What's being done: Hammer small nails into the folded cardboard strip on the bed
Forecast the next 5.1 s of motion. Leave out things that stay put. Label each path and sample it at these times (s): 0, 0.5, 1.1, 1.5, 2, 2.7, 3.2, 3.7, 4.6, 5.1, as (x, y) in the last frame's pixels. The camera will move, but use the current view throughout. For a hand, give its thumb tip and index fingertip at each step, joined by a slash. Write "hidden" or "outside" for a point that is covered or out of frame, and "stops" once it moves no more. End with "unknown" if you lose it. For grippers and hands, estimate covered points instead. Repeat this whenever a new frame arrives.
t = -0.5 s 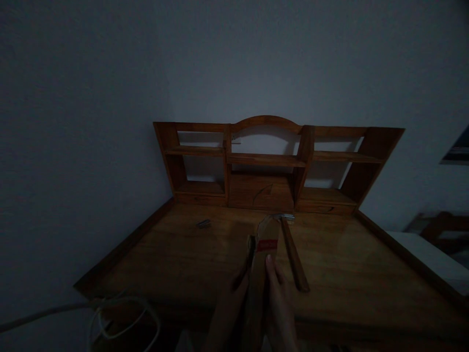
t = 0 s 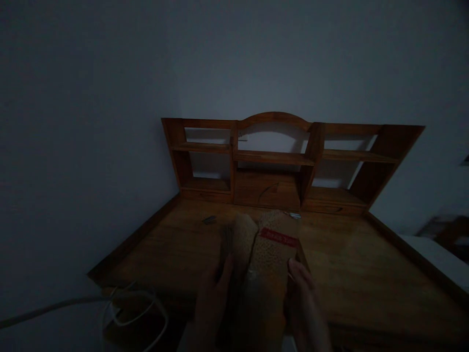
stack of torn brown cardboard with red tape: (260, 279) (270, 286) (271, 272) (270, 274) (257, 290) (262, 290) (270, 289) (271, 289) (291, 282) (258, 292)
left hand: (233, 257)/(236, 266) (238, 259)/(241, 265) (262, 297)/(258, 278) (270, 284)/(269, 268) (218, 257)/(213, 247) (236, 262)/(230, 249) (250, 267)/(242, 248) (255, 267)/(246, 250) (271, 278)/(267, 270) (225, 260)/(221, 256)
right hand: (292, 264)/(289, 262) (310, 272)/(313, 256) (274, 287)/(278, 259) (273, 286)/(278, 262) (304, 273)/(296, 268) (299, 271)/(296, 270) (304, 272)/(299, 269) (305, 273)/(300, 270) (300, 282)/(292, 280) (302, 279)/(291, 270)

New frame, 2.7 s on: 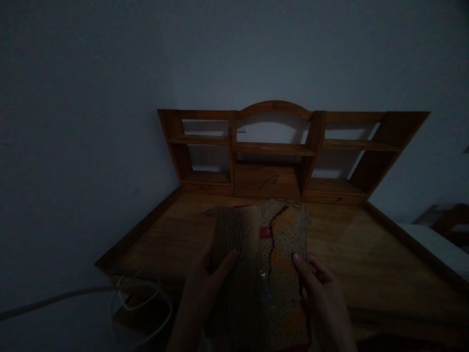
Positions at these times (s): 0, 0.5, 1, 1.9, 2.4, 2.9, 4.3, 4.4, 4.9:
stack of torn brown cardboard with red tape: (260, 274) (268, 273) (268, 273) (287, 267) (256, 276) (257, 275) (257, 273) (257, 273) (254, 275)
left hand: (235, 249)/(229, 237) (248, 253)/(241, 236) (253, 253)/(244, 238) (267, 262)/(264, 255) (223, 246)/(220, 244) (224, 248)/(224, 243) (214, 252)/(214, 244) stops
right hand: (296, 256)/(293, 255) (300, 257)/(296, 255) (302, 258)/(297, 255) (296, 266)/(289, 265) (299, 263)/(288, 256) (294, 264)/(286, 258) (288, 262)/(282, 266) (287, 262)/(282, 259) (304, 266)/(295, 263)

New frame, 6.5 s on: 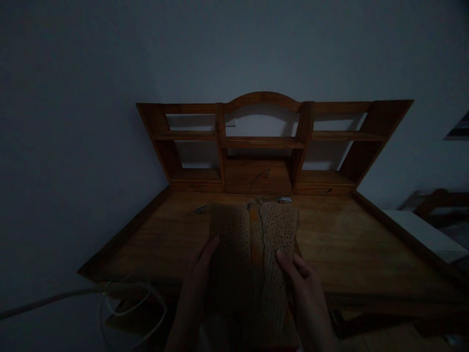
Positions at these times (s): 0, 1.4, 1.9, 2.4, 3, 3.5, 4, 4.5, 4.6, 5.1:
stack of torn brown cardboard with red tape: (252, 269) (261, 265) (245, 257) (235, 244) (224, 247) (230, 253) (227, 213) (226, 214) (223, 214) (163, 239)
left hand: (216, 239)/(217, 236) (227, 240)/(228, 234) (220, 238)/(229, 237) (197, 243)/(209, 234) (212, 239)/(214, 235) (214, 221)/(223, 219) (226, 223)/(217, 213) (222, 227)/(218, 212) (218, 224)/(214, 212) (154, 220)/(153, 223)
right hand: (282, 254)/(274, 247) (296, 248)/(293, 245) (259, 233)/(267, 237) (236, 214)/(243, 217) (247, 221)/(233, 212) (231, 226)/(233, 209) (235, 223)/(241, 207) (232, 224)/(233, 212) (236, 221)/(238, 211) (282, 223)/(286, 223)

